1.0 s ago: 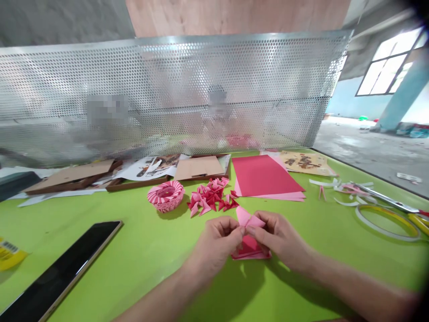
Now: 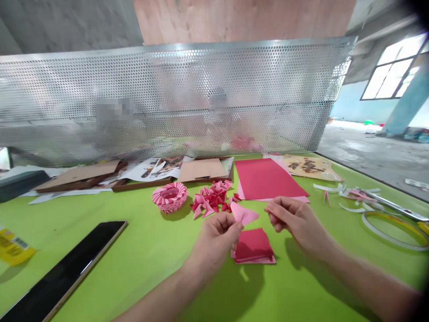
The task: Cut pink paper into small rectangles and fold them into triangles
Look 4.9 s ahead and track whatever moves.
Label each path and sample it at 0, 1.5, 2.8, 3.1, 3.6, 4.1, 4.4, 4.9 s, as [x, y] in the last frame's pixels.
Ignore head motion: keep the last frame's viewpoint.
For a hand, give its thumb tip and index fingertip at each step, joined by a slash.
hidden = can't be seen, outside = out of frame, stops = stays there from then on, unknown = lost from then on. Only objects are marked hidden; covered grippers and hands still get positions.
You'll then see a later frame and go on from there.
small folded pink paper: [243, 215] [252, 226] [250, 219] [245, 223] [241, 221] [241, 223] [241, 224] [245, 227]
left hand: [246, 225]/[241, 239] [252, 231]/[247, 245] [261, 239]/[258, 235] [246, 220]/[257, 237] [249, 225]/[255, 241] [250, 227]/[253, 244] [251, 228]/[251, 245] [253, 234]/[256, 246]
right hand: [262, 209]/[265, 219] [271, 198]/[266, 206] [260, 220]/[258, 222] [262, 231]/[252, 230] [261, 233]/[252, 229] [262, 236]/[253, 237] [256, 236]/[254, 239] [251, 239]/[257, 237]

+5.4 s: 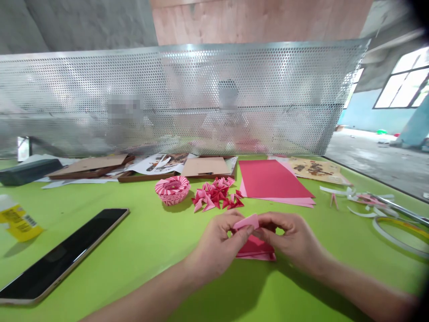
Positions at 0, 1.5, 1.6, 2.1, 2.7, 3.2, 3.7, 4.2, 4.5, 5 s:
left hand: [255, 226]/[261, 244] [248, 217]/[255, 232] [247, 216]/[254, 230] [247, 216]/[254, 234] [251, 219]/[259, 235] [252, 217]/[262, 236] [256, 220]/[258, 238] [252, 220]/[253, 240] [254, 221]/[253, 240] [258, 228]/[255, 240]
right hand: [253, 233]/[249, 233] [255, 225]/[263, 239] [255, 225]/[262, 240] [262, 232]/[256, 228] [264, 234]/[256, 232] [257, 225]/[258, 228] [253, 224]/[256, 226] [262, 219]/[263, 238] [254, 224]/[257, 233] [255, 228]/[261, 241]

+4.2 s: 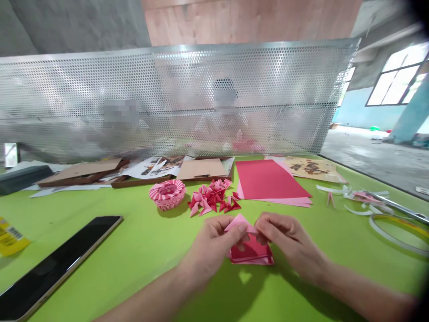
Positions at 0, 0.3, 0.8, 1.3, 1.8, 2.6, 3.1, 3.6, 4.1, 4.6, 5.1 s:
small folded pink paper: [240, 223] [240, 224] [241, 229] [247, 226] [248, 221] [249, 219] [250, 219] [254, 218] [254, 218] [254, 224] [253, 228]
left hand: [249, 225]/[251, 245] [251, 225]/[250, 245] [255, 232]/[252, 246] [245, 218]/[250, 240] [245, 224]/[246, 240] [248, 224]/[246, 247] [250, 226]/[252, 244] [249, 226]/[251, 247] [250, 226]/[249, 245] [250, 230]/[244, 248] [257, 234]/[245, 250]
right hand: [259, 223]/[261, 243] [251, 228]/[254, 238] [252, 232]/[258, 246] [256, 222]/[263, 237] [260, 226]/[257, 216] [255, 238]/[250, 236] [252, 234]/[253, 236] [251, 229]/[263, 219] [248, 229]/[253, 201] [258, 238]/[250, 231] [260, 241]/[251, 239]

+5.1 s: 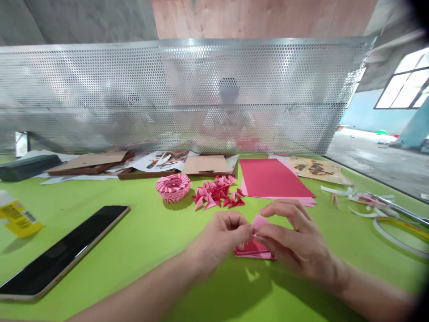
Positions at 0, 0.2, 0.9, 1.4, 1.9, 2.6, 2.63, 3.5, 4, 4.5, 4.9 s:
left hand: [263, 228]/[251, 243] [259, 229]/[250, 243] [255, 231]/[251, 243] [254, 229]/[250, 243] [259, 230]/[252, 244] [257, 237]/[250, 251] [257, 237]/[250, 252] [253, 227]/[252, 242] [257, 229]/[253, 239] [248, 229]/[252, 240] [248, 232]/[250, 241]
right hand: [266, 235]/[257, 232] [263, 234]/[257, 233] [261, 235]/[259, 237] [256, 230]/[255, 216] [261, 226]/[257, 213] [269, 238]/[262, 239] [268, 238]/[262, 240] [255, 235]/[258, 233] [255, 230]/[262, 239] [269, 226]/[267, 212] [256, 232]/[259, 242]

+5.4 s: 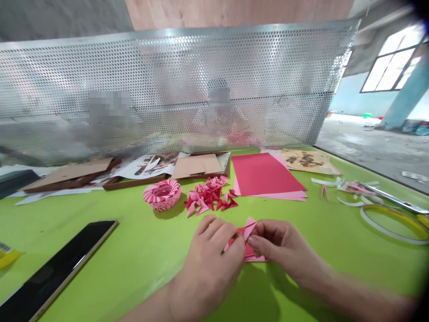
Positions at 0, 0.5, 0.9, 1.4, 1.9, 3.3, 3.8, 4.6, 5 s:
small folded pink paper: [249, 228] [250, 228] [251, 230] [250, 229] [250, 231] [252, 241] [246, 221] [246, 230] [245, 229]
left hand: [240, 242]/[243, 253] [241, 243]/[243, 250] [243, 252]/[246, 251] [246, 256]/[250, 250] [248, 258]/[250, 255] [245, 249]/[246, 266] [239, 226]/[240, 238] [255, 235]/[249, 244] [249, 229]/[243, 248]
right hand: [246, 243]/[251, 251] [245, 245]/[249, 250] [246, 247]/[249, 251] [246, 243]/[249, 253] [249, 247]/[251, 255] [257, 255]/[256, 257] [248, 236]/[246, 225] [249, 235]/[257, 251] [248, 233]/[250, 253]

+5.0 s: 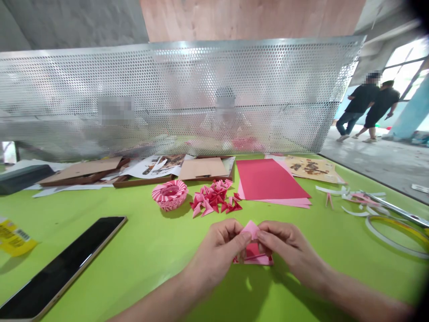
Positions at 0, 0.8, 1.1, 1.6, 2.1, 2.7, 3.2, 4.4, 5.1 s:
left hand: [255, 231]/[249, 248] [257, 229]/[250, 256] [258, 231]/[252, 261] [258, 242]/[254, 244] [260, 244]/[257, 249] [264, 241]/[256, 233] [272, 249]/[258, 225] [255, 233]/[248, 246] [263, 235]/[253, 254]
right hand: [254, 234]/[256, 254] [252, 234]/[268, 255] [252, 232]/[258, 249] [253, 233]/[260, 249] stops

